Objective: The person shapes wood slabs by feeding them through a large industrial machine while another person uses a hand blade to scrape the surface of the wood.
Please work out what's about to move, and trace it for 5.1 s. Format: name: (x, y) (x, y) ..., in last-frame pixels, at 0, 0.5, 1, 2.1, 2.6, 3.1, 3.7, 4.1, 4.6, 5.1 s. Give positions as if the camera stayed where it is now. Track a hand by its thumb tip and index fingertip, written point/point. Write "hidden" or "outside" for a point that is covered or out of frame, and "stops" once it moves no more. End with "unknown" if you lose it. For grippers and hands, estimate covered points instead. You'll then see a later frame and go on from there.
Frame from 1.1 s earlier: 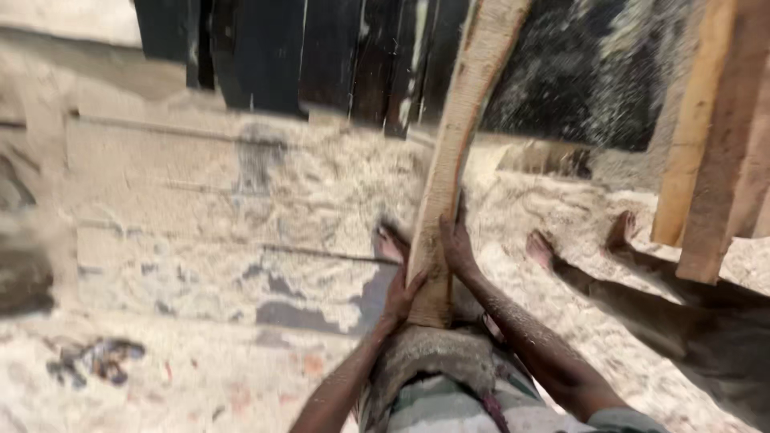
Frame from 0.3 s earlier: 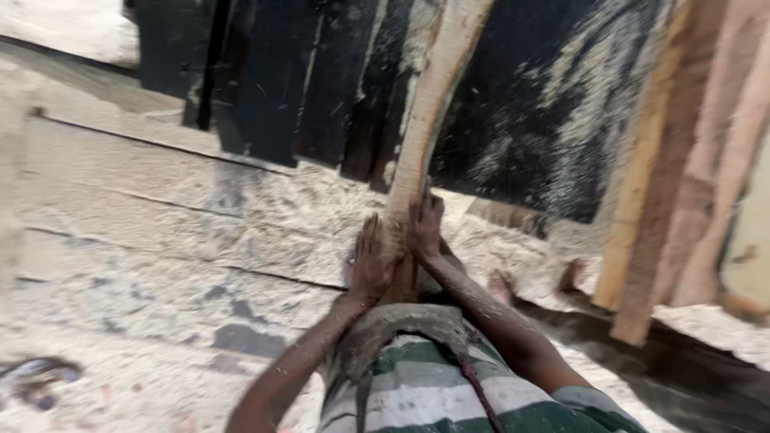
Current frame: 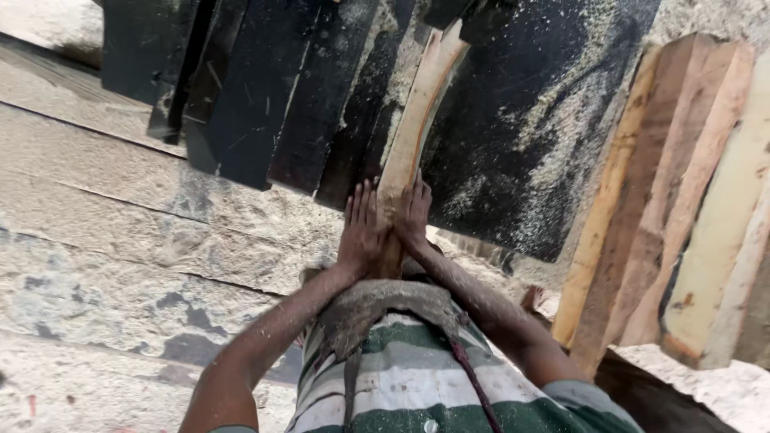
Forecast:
long pale wood slab: (413, 135) (405, 58) (388, 108) (433, 16) (508, 20) (508, 20) (433, 187) (381, 210) (395, 142) (389, 113)
left hand: (390, 223)/(372, 189) (406, 116)/(390, 85) (382, 190)/(382, 157) (364, 162)/(360, 143) (295, 318)/(286, 316) (284, 301)/(269, 285) (386, 299)/(369, 306) (334, 319)/(331, 317) (385, 269)/(351, 219) (394, 192)/(365, 136)
right hand: (408, 189)/(419, 170) (422, 81)/(432, 65) (419, 158)/(432, 144) (478, 14)/(476, 20) (442, 130)/(473, 99) (456, 154)/(459, 143) (383, 244)/(429, 218) (333, 266)/(378, 237) (356, 201)/(397, 183) (371, 123)/(411, 111)

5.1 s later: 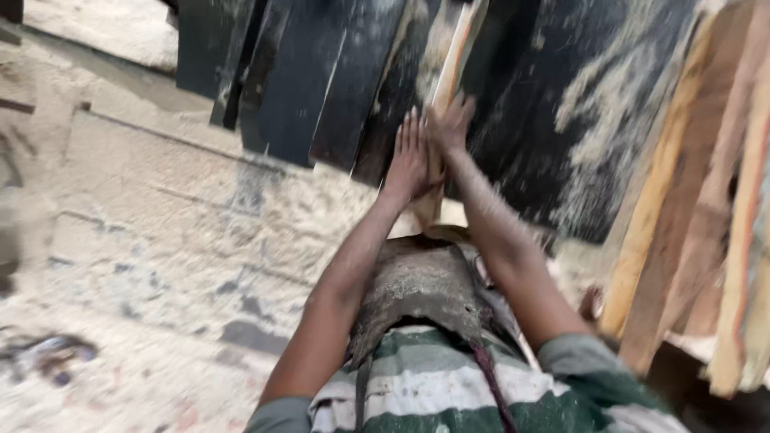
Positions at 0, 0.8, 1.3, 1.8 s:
long pale wood slab: (448, 90) (448, 94) (478, 53) (495, 38)
left hand: (452, 173)/(421, 118) (429, 175)/(422, 145) (437, 106)/(437, 82) (338, 256)/(332, 247)
right hand: (424, 106)/(465, 90) (459, 149)/(464, 132) (508, 49)/(506, 38) unknown

